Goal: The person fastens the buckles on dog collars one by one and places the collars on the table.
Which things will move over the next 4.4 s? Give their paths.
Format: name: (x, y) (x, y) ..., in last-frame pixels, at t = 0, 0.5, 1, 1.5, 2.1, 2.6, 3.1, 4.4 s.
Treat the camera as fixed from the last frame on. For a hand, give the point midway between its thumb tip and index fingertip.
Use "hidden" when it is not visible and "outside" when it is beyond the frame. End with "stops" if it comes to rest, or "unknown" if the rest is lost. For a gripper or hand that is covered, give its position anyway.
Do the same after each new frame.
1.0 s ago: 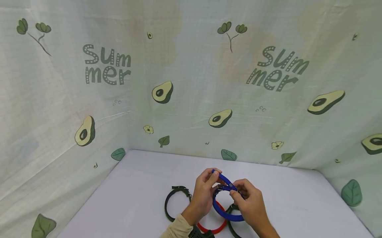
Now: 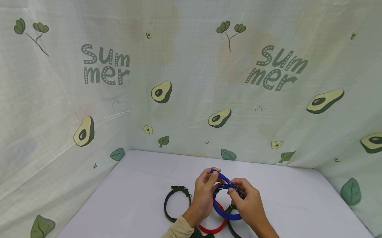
left hand: (221, 173) (229, 181) (231, 185) stops
right hand: (232, 188) (238, 184) (243, 180) (245, 177) (244, 177) (242, 180) (243, 181) (236, 187)

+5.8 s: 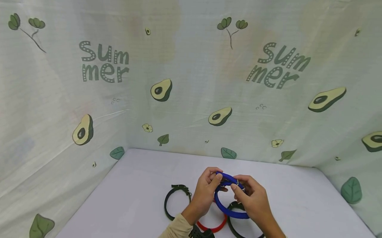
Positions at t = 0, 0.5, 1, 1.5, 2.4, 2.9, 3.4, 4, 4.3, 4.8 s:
left hand: (224, 175) (221, 173) (232, 182) (233, 184) (235, 183) (237, 185) (237, 185) (233, 182) (233, 183) (230, 180)

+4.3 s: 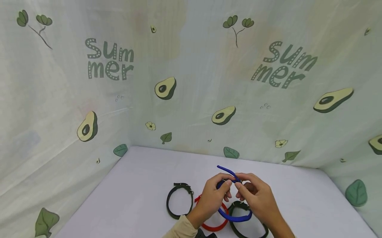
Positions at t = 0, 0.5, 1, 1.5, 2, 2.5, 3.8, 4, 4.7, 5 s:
right hand: (238, 182) (239, 182) (245, 180) (243, 180) (244, 179) (246, 176) (245, 183) (244, 184) (241, 184) (240, 182)

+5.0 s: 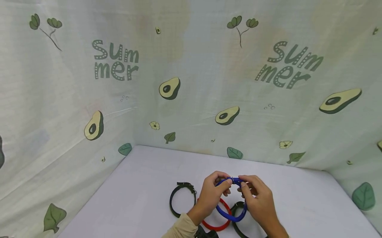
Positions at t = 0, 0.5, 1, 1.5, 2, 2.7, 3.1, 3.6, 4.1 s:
left hand: (234, 181) (235, 184) (233, 184) (234, 185) (233, 185) (228, 185) (227, 183) (222, 181) (219, 179)
right hand: (243, 182) (237, 183) (235, 186) (234, 188) (236, 187) (236, 188) (235, 186) (238, 188) (243, 198)

